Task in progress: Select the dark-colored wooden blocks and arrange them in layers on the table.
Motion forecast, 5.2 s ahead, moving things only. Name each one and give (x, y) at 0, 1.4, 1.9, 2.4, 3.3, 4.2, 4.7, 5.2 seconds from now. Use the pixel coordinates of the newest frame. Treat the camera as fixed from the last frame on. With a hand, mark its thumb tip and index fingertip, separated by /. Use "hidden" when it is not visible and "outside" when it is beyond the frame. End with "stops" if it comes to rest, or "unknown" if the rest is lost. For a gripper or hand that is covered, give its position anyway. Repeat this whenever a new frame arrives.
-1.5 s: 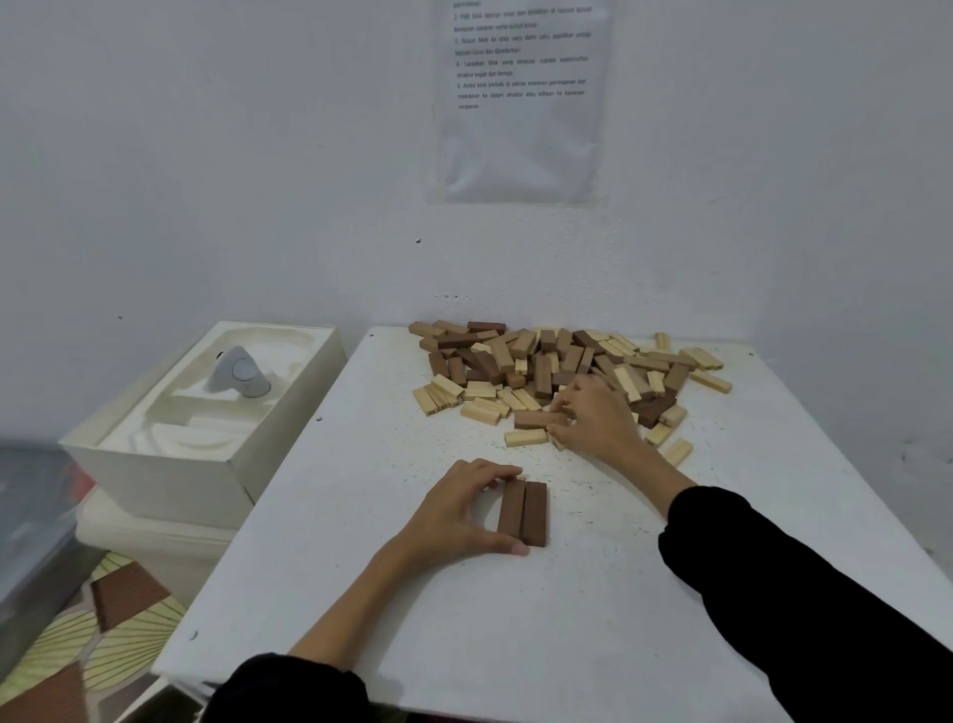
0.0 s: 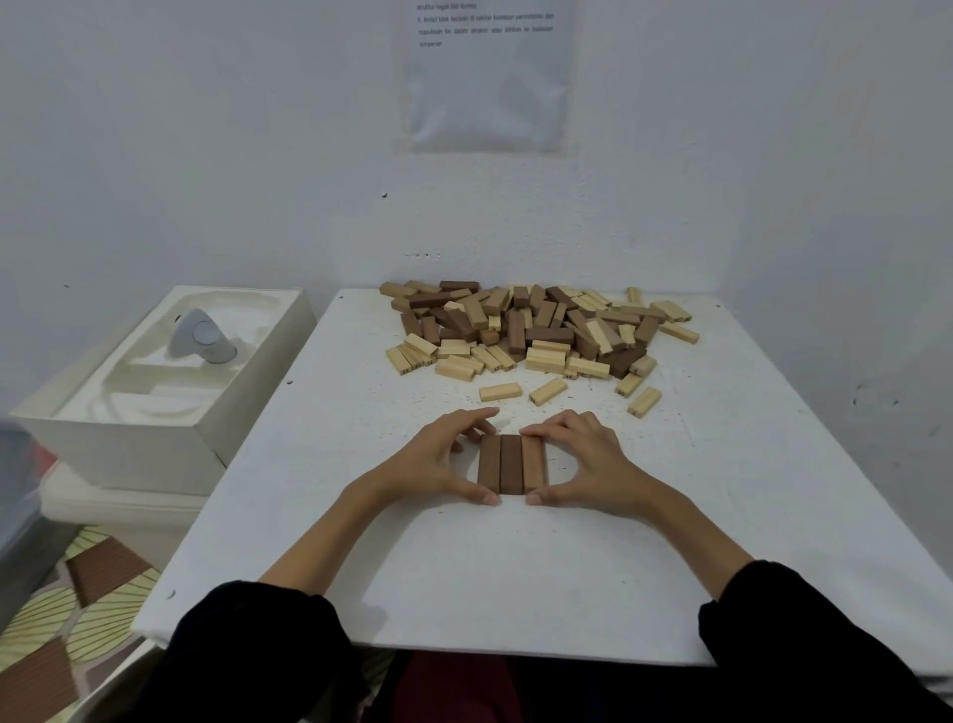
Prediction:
medium brown wooden block: (488, 464) (467, 473) (336, 489) (312, 488) hidden hidden (316, 486) (316, 486)
dark brown wooden block: (511, 464) (489, 477) (360, 491) (335, 490) hidden hidden (339, 488) (339, 488)
warm light-brown wooden block: (533, 462) (511, 476) (383, 489) (360, 487) hidden hidden (363, 489) (363, 489)
brown wooden block: (517, 329) (517, 329) (517, 329) (517, 329) (516, 323) (516, 334) (522, 384) (531, 473)
dark brown wooden block: (549, 335) (549, 335) (549, 335) (549, 335) (550, 332) (581, 391) (555, 467) (556, 478)
left hand: (496, 498)/(498, 409) (485, 508)/(491, 445) (351, 525)/(370, 458) (326, 524)/(349, 458) (526, 334)/(522, 303) (528, 356)/(521, 306) (542, 412)/(531, 350) (560, 513)/(553, 425)
right hand: (523, 494)/(517, 426) (496, 508)/(495, 441) (362, 523)/(373, 451) (338, 523)/(355, 450) (566, 342)/(555, 315) (574, 361)/(571, 351) (544, 426)/(542, 426) (546, 435)/(539, 427)

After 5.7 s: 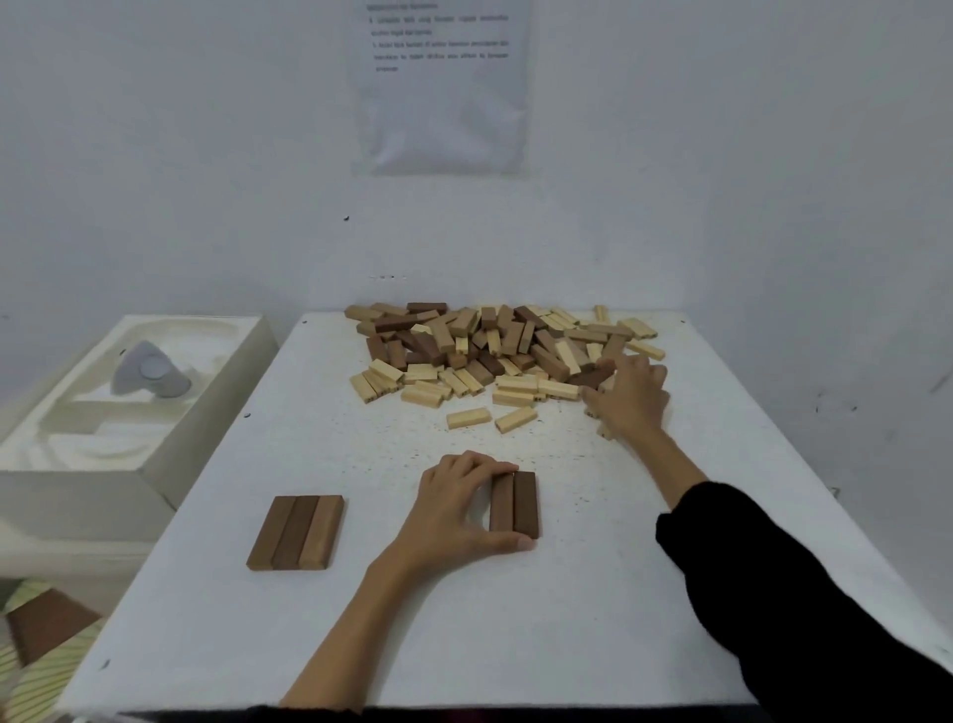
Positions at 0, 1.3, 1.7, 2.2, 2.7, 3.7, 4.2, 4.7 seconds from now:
brown wooden block: (502, 502) (493, 502) (493, 491) (509, 482) (493, 478) (510, 475) stops
dark brown wooden block: (594, 377) (546, 508) (541, 504) (544, 508) (523, 518) stops
left hand: (536, 541)/(520, 464) (507, 540)/(500, 457) (535, 510)/(506, 445) (546, 528)/(509, 438) (504, 538)/(451, 449) (523, 550)/(469, 454) (518, 540)/(490, 427) (538, 540)/(521, 428)
right hand: (582, 390)/(602, 363) (549, 547)/(544, 465) (554, 498)/(551, 450) (590, 464)/(578, 451) (537, 571)/(551, 462) (519, 573)/(543, 460) (515, 536)/(534, 445) (528, 571)/(548, 461)

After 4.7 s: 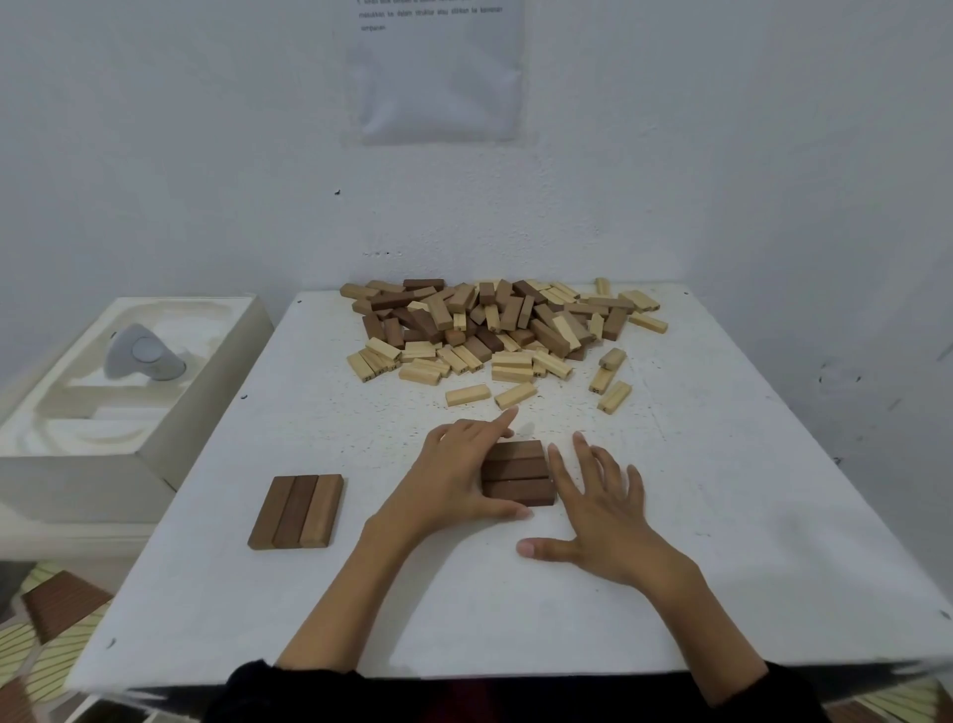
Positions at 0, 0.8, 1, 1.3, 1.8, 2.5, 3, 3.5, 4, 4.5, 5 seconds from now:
brown wooden block: (514, 450) (512, 452) (510, 451) (503, 454) (478, 446) (301, 464) (283, 481) (275, 485) (286, 482) (279, 484) (292, 482)
dark brown wooden block: (515, 468) (514, 471) (514, 471) (507, 473) (481, 466) (301, 484) (280, 503) (277, 505) (279, 505) (272, 506) (290, 503)
dark brown wooden block: (518, 490) (518, 493) (516, 493) (509, 495) (482, 489) (298, 511) (273, 529) (275, 531) (277, 531) (268, 533) (286, 529)
left hand: (539, 514)/(521, 404) (507, 524)/(457, 433) (526, 534)/(469, 432) (531, 538)/(464, 434) (503, 536)/(439, 425) (308, 541)/(270, 446) (280, 556)/(257, 463) (173, 510)/(226, 453) (177, 485)/(268, 458) (190, 482)/(275, 455) (265, 558)/(263, 437)
right hand: (529, 546)/(549, 436) (510, 520)/(518, 408) (516, 518)/(508, 432) (505, 513)/(503, 441) (476, 507)/(479, 434) (291, 529)/(315, 447) (267, 543)/(302, 468) (283, 477)/(350, 403) (282, 479)/(319, 456) (268, 483)/(318, 458) (296, 553)/(328, 439)

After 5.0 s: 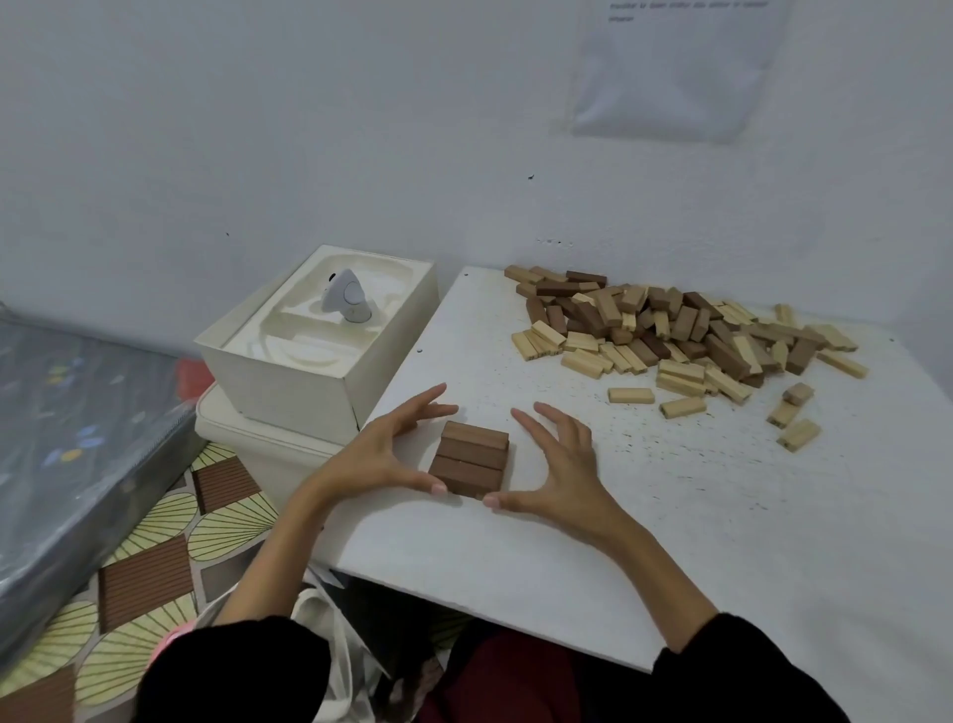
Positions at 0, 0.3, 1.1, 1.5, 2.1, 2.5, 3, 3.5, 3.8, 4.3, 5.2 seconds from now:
left hand: (452, 495)/(451, 389) (460, 503)/(466, 393) (393, 396)/(448, 393) (415, 403)/(461, 399) (436, 417)/(438, 388) (478, 502)/(471, 384) (473, 498)/(473, 387) (378, 397)/(424, 385) (377, 386)/(435, 376) (403, 384)/(456, 376) (618, 401)/(625, 388)
right hand: (477, 499)/(505, 405) (483, 505)/(491, 422) (521, 418)/(532, 401) (504, 422)/(516, 405) (477, 460)/(520, 392) (468, 506)/(516, 377) (466, 492)/(519, 375) (540, 413)/(536, 397) (526, 387)/(528, 382) (519, 390)/(516, 381) (679, 432)/(665, 414)

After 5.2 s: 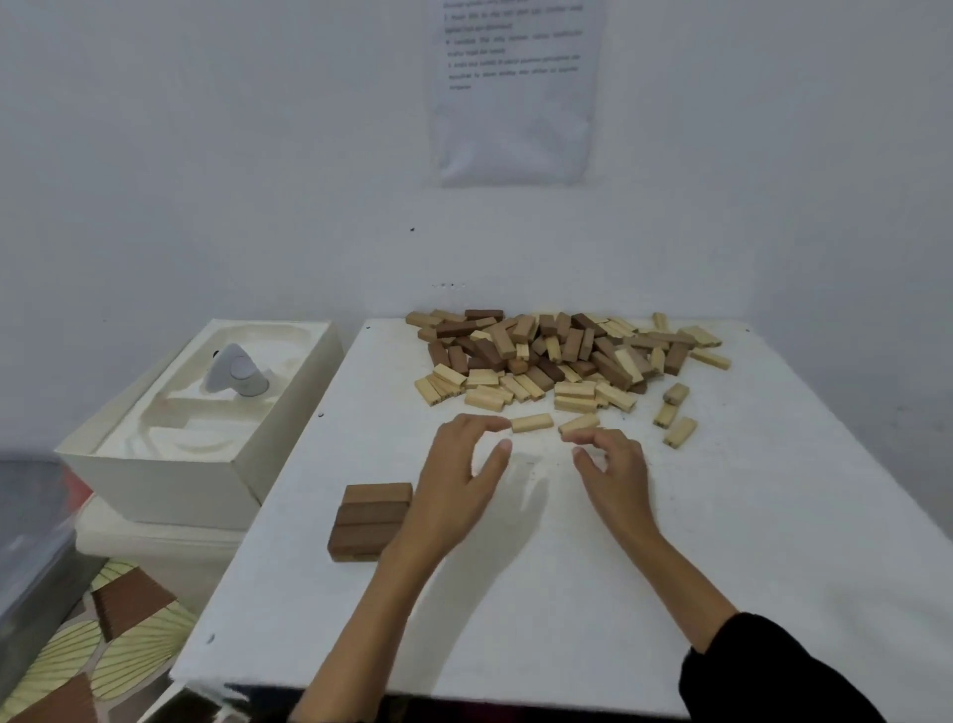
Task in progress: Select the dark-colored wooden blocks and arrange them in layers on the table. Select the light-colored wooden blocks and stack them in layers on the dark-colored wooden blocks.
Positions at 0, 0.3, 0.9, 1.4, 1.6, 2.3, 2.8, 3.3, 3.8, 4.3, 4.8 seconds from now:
dark reddish-brown wooden block: (488, 353) (488, 353) (488, 353) (488, 353) (488, 353) (488, 353) (496, 350) (495, 351) (545, 484) (569, 476) (570, 468)
tan wooden block: hidden hidden hidden (604, 355) (604, 355) (595, 336) (629, 407) (633, 415) (612, 460) (602, 471) (604, 466)
light-brown wooden block: (612, 370) (612, 370) (633, 370) (635, 372) (625, 373) (593, 374) (628, 480) (625, 479) (629, 517) (628, 526) (623, 485)
left hand: (505, 437)/(512, 422) (568, 414)/(555, 399) (546, 411)/(544, 395) (545, 409)/(547, 401) (539, 410)/(541, 395) (537, 405)/(533, 389) (503, 342)/(493, 330) (519, 365)/(483, 321) (563, 520)/(559, 438) (583, 511)/(576, 424) (596, 505)/(581, 423)
right hand: (576, 451)/(561, 437) (632, 426)/(619, 409) (620, 369)/(623, 365) (622, 343)/(631, 328) (583, 335)/(594, 326) (583, 352)/(587, 340) (612, 447)/(622, 422) (608, 448)/(619, 424) (601, 483)/(597, 452) (615, 565)/(609, 451) (612, 518)/(597, 444)

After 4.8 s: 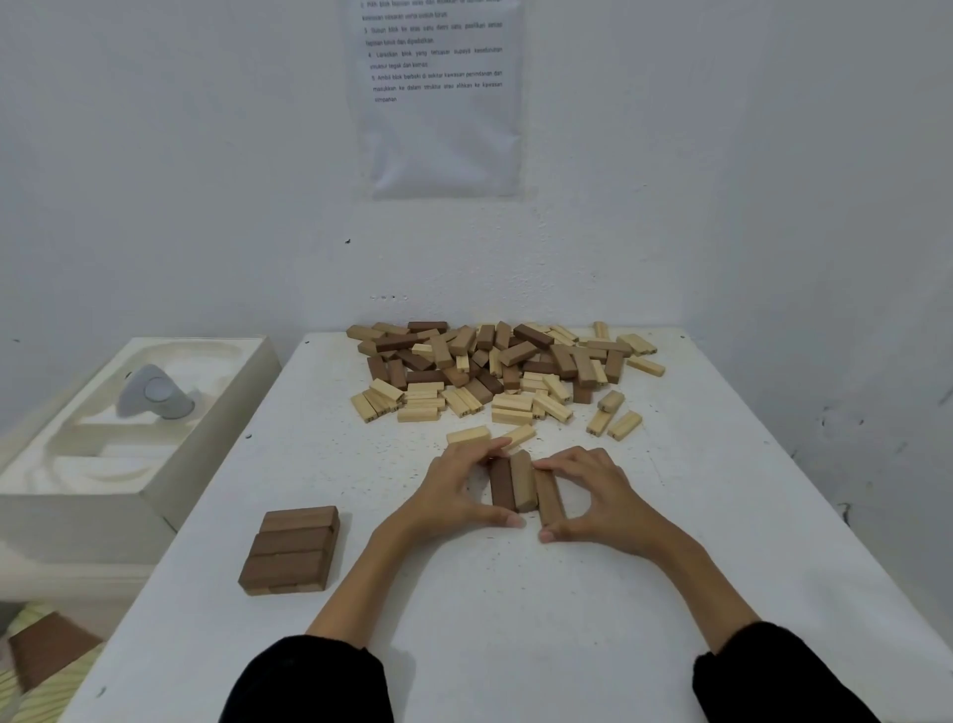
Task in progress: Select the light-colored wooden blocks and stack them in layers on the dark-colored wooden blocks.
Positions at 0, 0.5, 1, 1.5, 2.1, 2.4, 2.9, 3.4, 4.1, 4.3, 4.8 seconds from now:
dark reddish-brown wooden block: (500, 483) (503, 483) (502, 485) (502, 489) (504, 471) (499, 489) (494, 494) (484, 500) (494, 495) (494, 496) (476, 513)
tan wooden block: (524, 482) (529, 484) (523, 486) (523, 489) (518, 487) (503, 509) (498, 513) (493, 519) stops
light-brown wooden block: (549, 498) (558, 484) (545, 485) (545, 490) (538, 493) (510, 531) (507, 534) (506, 540) (500, 539) (500, 539) (521, 529)
left hand: (524, 520)/(511, 436) (527, 514)/(518, 436) (524, 520)/(513, 432) (521, 476)/(512, 432) (544, 510)/(496, 434) (489, 547)/(510, 451) (494, 549)/(506, 455) (505, 596)/(435, 468) (515, 586)/(462, 463) (508, 561)/(490, 463) (494, 546)/(470, 466)
right hand: (535, 534)/(527, 457) (537, 523)/(544, 447) (534, 527)/(533, 444) (561, 446)/(554, 428) (591, 444)/(568, 440) (555, 473)/(546, 457) (521, 543)/(535, 479) (524, 582)/(539, 482) (523, 583)/(528, 480) (523, 557)/(524, 480) (535, 485)/(523, 459)

